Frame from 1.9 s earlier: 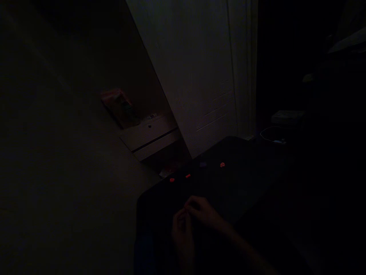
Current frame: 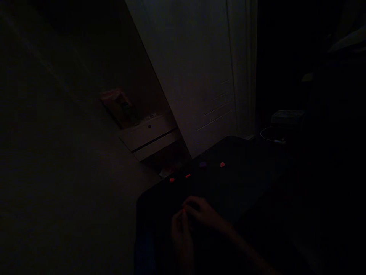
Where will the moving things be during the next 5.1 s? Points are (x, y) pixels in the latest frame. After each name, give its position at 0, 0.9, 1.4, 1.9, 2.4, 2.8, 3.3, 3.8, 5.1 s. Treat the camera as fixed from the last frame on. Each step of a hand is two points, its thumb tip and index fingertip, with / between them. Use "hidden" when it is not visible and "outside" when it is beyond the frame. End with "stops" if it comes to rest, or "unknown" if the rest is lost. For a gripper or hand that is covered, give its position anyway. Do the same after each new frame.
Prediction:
left hand: (185, 211)/(185, 212) (187, 211)/(189, 218) stops

